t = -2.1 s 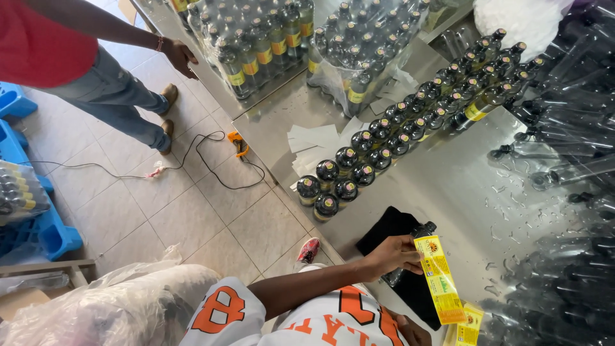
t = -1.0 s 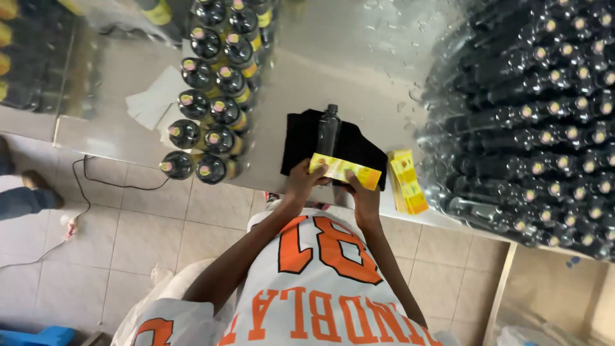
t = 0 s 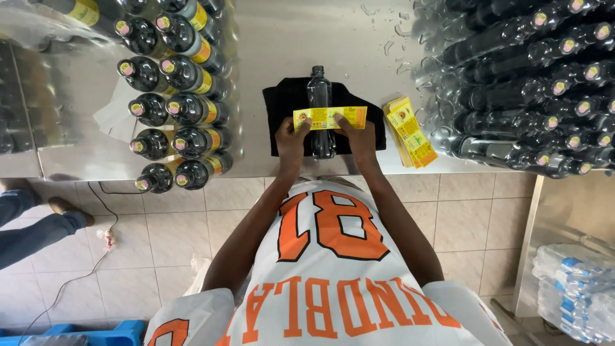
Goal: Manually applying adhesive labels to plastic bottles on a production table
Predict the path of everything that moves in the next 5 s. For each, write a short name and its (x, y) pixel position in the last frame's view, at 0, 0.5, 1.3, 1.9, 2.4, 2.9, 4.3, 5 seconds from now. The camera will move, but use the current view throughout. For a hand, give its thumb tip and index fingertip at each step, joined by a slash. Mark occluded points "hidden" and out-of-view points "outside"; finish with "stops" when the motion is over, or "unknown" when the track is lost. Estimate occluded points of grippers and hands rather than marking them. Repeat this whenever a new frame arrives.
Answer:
yellow adhesive label: (330, 118) (333, 122) (304, 123) (317, 125) (317, 120) (316, 119) stops
left hand: (313, 120)/(308, 125) (313, 120)/(307, 121) (283, 123)/(280, 128) (296, 123)/(292, 126) (298, 122)/(293, 125) (296, 121)/(292, 126) (296, 121)/(292, 126) (298, 116)/(294, 122)
right hand: (333, 114)/(341, 117) (334, 119)/(340, 122) (304, 120)/(312, 126) (319, 119)/(328, 127) (319, 117)/(328, 121) (318, 115)/(325, 121) (317, 116)/(324, 121) (313, 120)/(323, 116)

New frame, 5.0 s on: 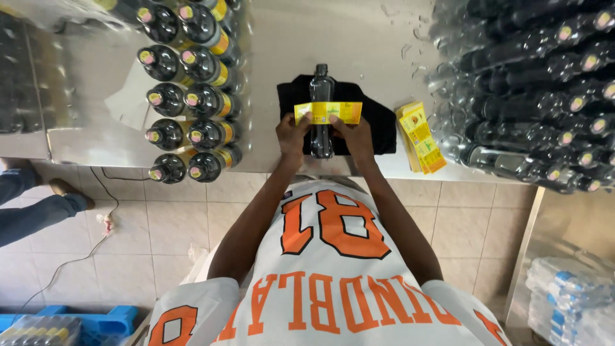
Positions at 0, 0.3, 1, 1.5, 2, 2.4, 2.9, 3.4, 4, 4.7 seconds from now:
clear plastic bottle with black cap: (322, 111) (333, 115) (327, 122) (295, 152) (309, 147) (351, 150) (384, 146) (392, 143) (416, 135) (443, 133)
yellow adhesive label: (328, 113) (339, 122) (345, 152) (315, 181) (325, 159) (365, 158) (390, 165) (392, 163) (417, 152) (444, 149)
left hand: (313, 112)/(307, 118) (321, 113)/(315, 114) (308, 127)/(313, 116) (278, 130)/(297, 140) (289, 119)/(295, 101) (353, 152)/(333, 103) (373, 164)/(360, 106) (378, 139)/(366, 90) (399, 139)/(388, 93) (418, 129)/(405, 86)
right hand: (328, 117)/(337, 114) (318, 141)/(325, 125) (325, 137)/(340, 124) (307, 161)/(316, 132) (310, 182)/(324, 144) (338, 177)/(344, 150) (349, 182)/(367, 165) (357, 174)/(388, 144) (372, 162)/(408, 136) (397, 156)/(438, 139)

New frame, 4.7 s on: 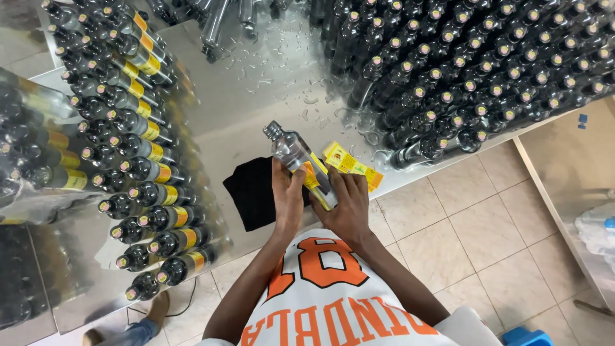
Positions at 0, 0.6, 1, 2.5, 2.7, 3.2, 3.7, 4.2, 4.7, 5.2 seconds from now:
clear plastic bottle with black cap: (300, 164) (301, 166) (299, 166) (201, 118) (164, 96) (142, 85) (146, 82) stops
yellow adhesive label: (308, 174) (311, 172) (308, 171) (206, 127) (173, 104) (153, 93) stops
clear plastic bottle with black cap: hidden hidden hidden hidden hidden hidden (351, 83) (351, 96) (284, 168) (270, 188)
left hand: (308, 168)/(287, 145) (314, 167)/(286, 143) (318, 171)/(294, 148) (212, 195)/(230, 187) (223, 196)/(239, 201) (216, 190)/(238, 184) (233, 191)/(254, 184) (246, 205)/(266, 197) (236, 232)/(247, 208) (247, 231)/(255, 220)
right hand: (311, 194)/(328, 167) (317, 194)/(330, 167) (317, 191)/(328, 166) (204, 138)/(208, 122) (176, 118)/(175, 95) (160, 109)/(157, 83) (350, 68)/(384, 52) (337, 96)/(372, 76) (269, 149)/(285, 134) (245, 176)/(261, 156)

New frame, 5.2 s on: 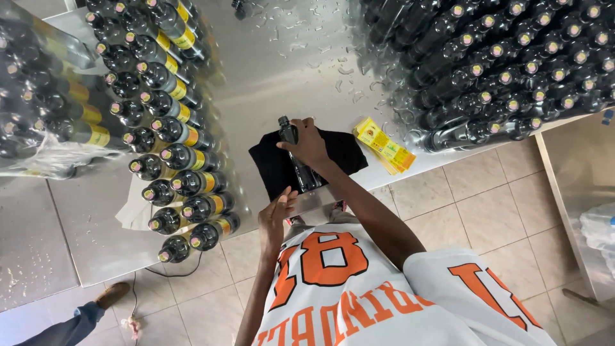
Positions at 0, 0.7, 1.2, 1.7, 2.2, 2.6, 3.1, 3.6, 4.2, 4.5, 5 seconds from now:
yellow adhesive label: hidden hidden hidden (384, 140) (381, 141) (382, 144) (368, 148) (367, 165) (360, 171) (360, 148) (364, 146)
white label backing paper: hidden hidden hidden hidden hidden (379, 142) (364, 147) (364, 164) (353, 172) (358, 149) (346, 160)
black cloth: (306, 162) (305, 159) (293, 155) (309, 155) stops
left hand: (283, 197)/(290, 187) (278, 171)/(272, 175) (290, 162)/(289, 149) (263, 188)/(256, 177) (301, 169)/(306, 160) (337, 156)/(338, 142) (355, 154)/(353, 144) (353, 166)/(353, 157) (347, 160)/(342, 135) (335, 160)/(336, 147) (337, 163)/(346, 158)
right hand: (278, 141)/(294, 121) (340, 152)/(347, 148) (296, 159)/(291, 152) (371, 148)/(370, 141) (380, 153)/(382, 149) (393, 145)/(393, 141) (364, 157)/(372, 139) (374, 154)/(374, 153) (371, 161)/(372, 151) (381, 147)/(376, 147) (348, 163)/(343, 159)

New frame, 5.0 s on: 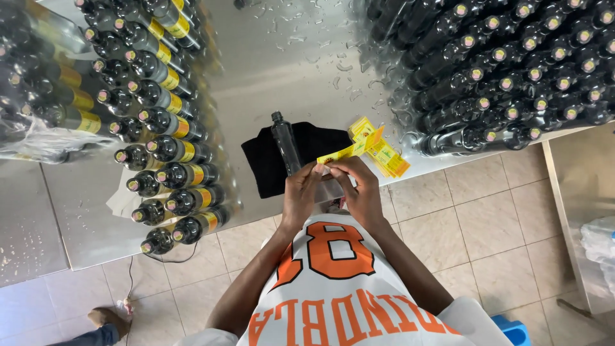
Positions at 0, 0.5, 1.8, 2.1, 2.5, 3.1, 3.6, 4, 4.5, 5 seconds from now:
yellow adhesive label: (350, 150) (317, 146) (326, 164) (326, 164) (299, 154) (310, 155) (293, 165) (288, 156) stops
white label backing paper: (332, 163) (217, 174) hidden hidden hidden hidden hidden hidden hidden hidden
left hand: (322, 165)/(332, 161) (168, 188)/(182, 186) (310, 186)/(304, 160) (309, 179)/(300, 159) (286, 162)/(276, 151) (294, 156)/(289, 150) (280, 165)/(278, 169) (278, 156)/(273, 161) (274, 158)/(267, 159) (277, 154)/(271, 156)
right hand: (332, 167)/(328, 162) (362, 145)/(359, 148) (316, 166)/(310, 156) (316, 178)/(310, 162) (316, 182)/(311, 176) (332, 151)/(330, 150) (303, 162)/(311, 160) (297, 151)/(304, 147) stops

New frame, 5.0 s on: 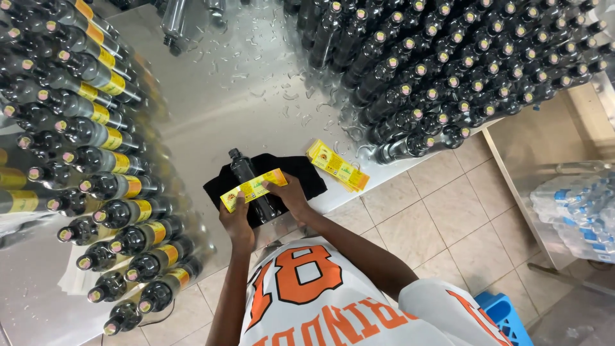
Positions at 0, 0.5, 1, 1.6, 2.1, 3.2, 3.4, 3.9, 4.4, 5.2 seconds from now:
right hand: (258, 184)/(268, 176) (258, 183)/(267, 174) (260, 186)/(265, 175) (260, 184)/(267, 175) (258, 181)/(265, 176) (258, 181)/(264, 179) (258, 181)/(264, 178) (258, 181)/(265, 179) (258, 183)/(265, 180) (272, 190)/(272, 170)

